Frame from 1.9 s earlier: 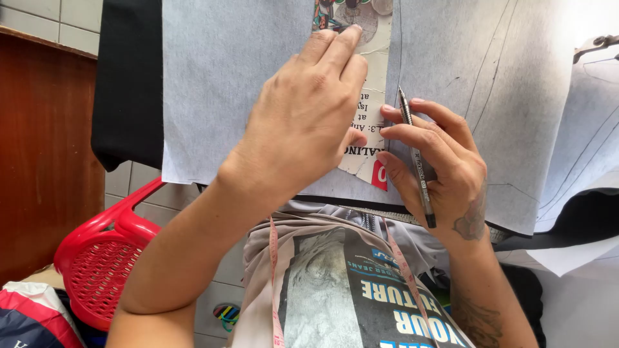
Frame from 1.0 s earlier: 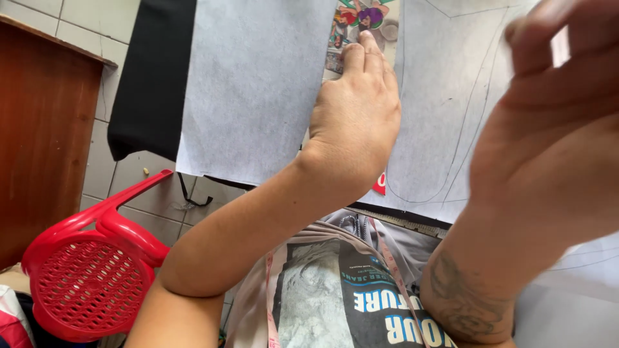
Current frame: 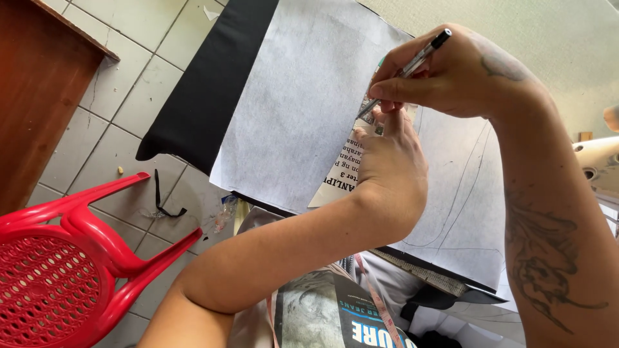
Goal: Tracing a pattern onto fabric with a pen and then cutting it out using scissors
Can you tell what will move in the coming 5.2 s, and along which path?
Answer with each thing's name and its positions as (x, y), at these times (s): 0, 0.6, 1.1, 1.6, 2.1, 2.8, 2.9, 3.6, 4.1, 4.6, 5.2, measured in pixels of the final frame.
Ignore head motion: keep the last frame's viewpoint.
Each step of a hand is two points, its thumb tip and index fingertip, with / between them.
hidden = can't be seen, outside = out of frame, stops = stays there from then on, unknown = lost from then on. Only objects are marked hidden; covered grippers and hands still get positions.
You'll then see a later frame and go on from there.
ballpoint pen: (404, 73) (405, 63) (398, 50) hidden hidden (427, 287) (431, 317) (409, 276) (411, 276) (504, 297) (431, 155)
printed paper pattern template: (360, 135) (361, 134) (370, 124) (373, 123) (377, 125) (369, 118) (368, 119) (367, 118) (366, 118) (365, 118) (403, 113)
left hand: (395, 165)/(394, 127) (397, 161)/(396, 119) (394, 157)/(395, 122) (392, 154)/(393, 125) (396, 154)/(401, 121) (396, 159)/(392, 142) (394, 158)/(391, 141) (394, 157)/(393, 146) (394, 156)/(393, 144) (387, 159)/(392, 141) (379, 166)/(417, 110)
right hand: (373, 96)/(379, 105) (379, 81)/(384, 91) (411, 32)/(407, 47) unknown

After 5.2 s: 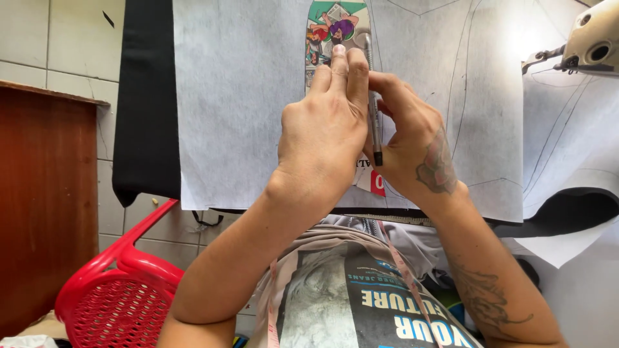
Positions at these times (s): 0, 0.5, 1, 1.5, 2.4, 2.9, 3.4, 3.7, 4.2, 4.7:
ballpoint pen: (373, 102) (364, 110) (362, 109) (216, 2) (294, 103) (264, 239) (311, 242) (314, 229) (286, 239) (177, 253)
printed paper pattern template: (334, 63) (334, 58) (339, 113) (338, 98) (340, 97) (337, 105) stops
left hand: (343, 126)/(353, 51) (335, 133)/(364, 51) (345, 69)/(356, 71) outside/(192, 15) (309, 90)/(313, 86) (291, 216)/(294, 209) (327, 223)/(334, 212) (331, 211)/(338, 199) (305, 212)/(307, 205) (201, 219)/(209, 220)
right hand: (359, 122)/(356, 79) (368, 113)/(350, 74) (328, 139)/(346, 81) (331, 136)/(344, 121) (318, 171)/(344, 127) stops

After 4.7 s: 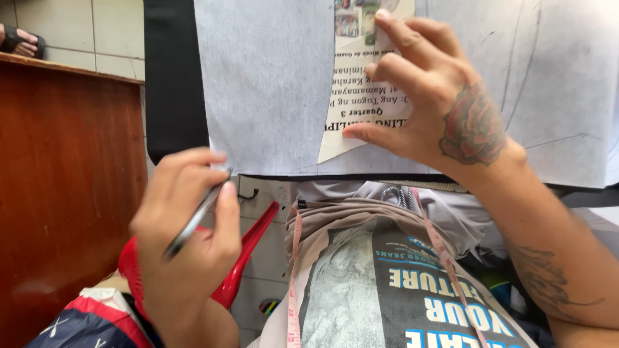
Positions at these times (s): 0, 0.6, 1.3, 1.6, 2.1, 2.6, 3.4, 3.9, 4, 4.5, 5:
ballpoint pen: (198, 215) (304, 110) (255, 112) (247, 111) (239, 103) (472, 49) (429, 29) (410, 45) stops
printed paper pattern template: (364, 58) (472, 35) (493, 12) outside (325, 49) (288, 45) (340, 57) (340, 65) (342, 63) (347, 64) (350, 62)
white fabric sheet with traced outlines: (411, 82) (463, 49) (442, 46) (442, 54) stops
black fabric: (174, 79) (194, 42) (200, 35) (192, 60) stops
left hand: (221, 182)/(228, 182) (293, 123)/(295, 116) (266, 127)/(256, 118) (262, 131)/(252, 122) (255, 116)/(264, 104) (261, 98)/(272, 53) (364, 122)/(339, 39) (359, 128)/(350, 44) (356, 128)/(351, 44) (349, 144)/(347, 51) (339, 149)/(349, 48)
right hand: (343, 133)/(376, 79) (437, 106)/(485, 43) (466, 77)/(548, 32) outside (374, 82)/(353, 51) (526, 21)/(472, 29) (402, 77)/(411, 48) (376, 103)/(391, 60) stops

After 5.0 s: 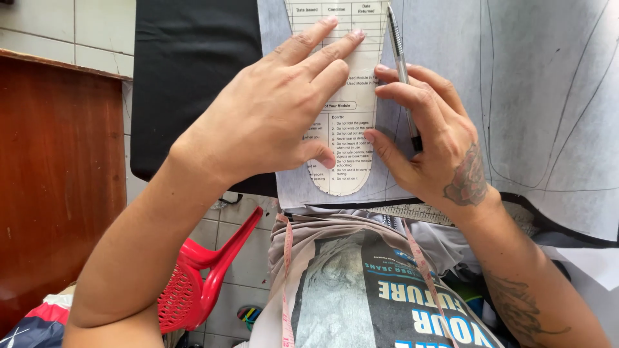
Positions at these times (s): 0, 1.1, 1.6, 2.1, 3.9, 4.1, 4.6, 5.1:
ballpoint pen: (403, 77) (402, 80) (347, 10) outside hidden outside (428, 1) (417, 27)
printed paper pattern template: (343, 89) (342, 90) (336, 81) (334, 85) (332, 80) (335, 83) (337, 85) (338, 87)
left hand: (329, 172)/(343, 76) (329, 166)/(372, 35) (328, 170)/(378, 29) (329, 171)/(370, 28) stops
right hand: (369, 129)/(382, 93) (367, 133)/(380, 94) outside outside outside outside outside (396, 24)/(396, 19)

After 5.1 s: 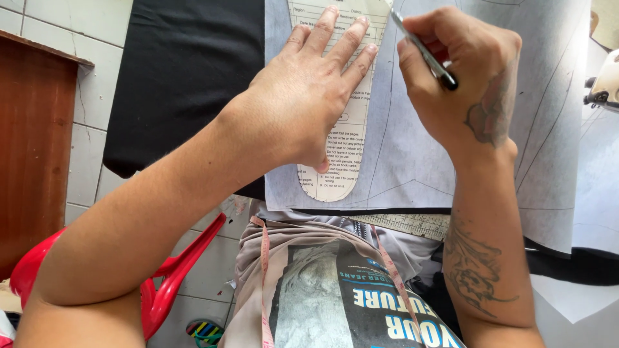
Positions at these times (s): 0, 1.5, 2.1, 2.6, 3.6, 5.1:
ballpoint pen: (422, 48) (310, 217) (355, 243) (401, 203) (355, 110) (251, 28)
printed paper pattern template: (336, 95) (353, 111) (347, 117) (344, 121) (334, 90) (341, 87)
left hand: (321, 176)/(374, 44) (323, 176)/(376, 45) (322, 177)/(375, 47) (322, 177)/(373, 50) (328, 174)/(368, 48) outside
right hand: (404, 43)/(404, 39) (298, 198)/(296, 194) (329, 235)/(334, 238) (365, 199)/(376, 212) (319, 158)/(330, 113) (334, 153)/(326, 90)

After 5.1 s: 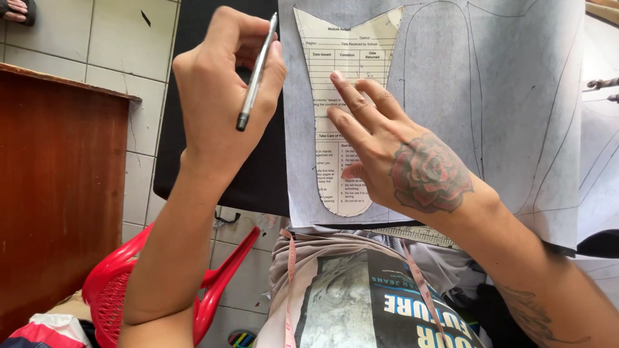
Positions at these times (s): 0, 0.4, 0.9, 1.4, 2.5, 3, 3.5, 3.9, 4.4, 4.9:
ballpoint pen: (257, 72) (277, 63) (290, 57) (297, 121) (217, 119) (228, 125) (262, 122) (315, 143) (387, 173) outside
printed paper pattern template: (346, 108) (351, 113) (353, 113) (353, 116) (369, 154) (528, 211) outside outside outside outside
white fabric sheet with traced outlines: (433, 116) (433, 116) (433, 116) (433, 116) (433, 116) (433, 116) (433, 116) (433, 116) (433, 116) (390, 120)
black fabric: (247, 174) (247, 174) (247, 174) (247, 174) (247, 174) (247, 174) (247, 174) (247, 174) (247, 174) (207, 69)
left hand: (273, 42)/(266, 36) (289, 46)/(288, 38) (302, 46)/(301, 32) (312, 108)/(314, 91) (242, 107)/(249, 122) (222, 108)/(230, 145) (277, 117)/(279, 140) (339, 145)/(339, 177) (395, 175)/(397, 194) (353, 148)/(353, 136)
right hand: (346, 170)/(331, 114) (345, 175)/(330, 96) (348, 176)/(332, 99) (347, 173)/(331, 98) (363, 251)/(348, 192) outside/(576, 295) outside outside (443, 221)/(439, 176) outside

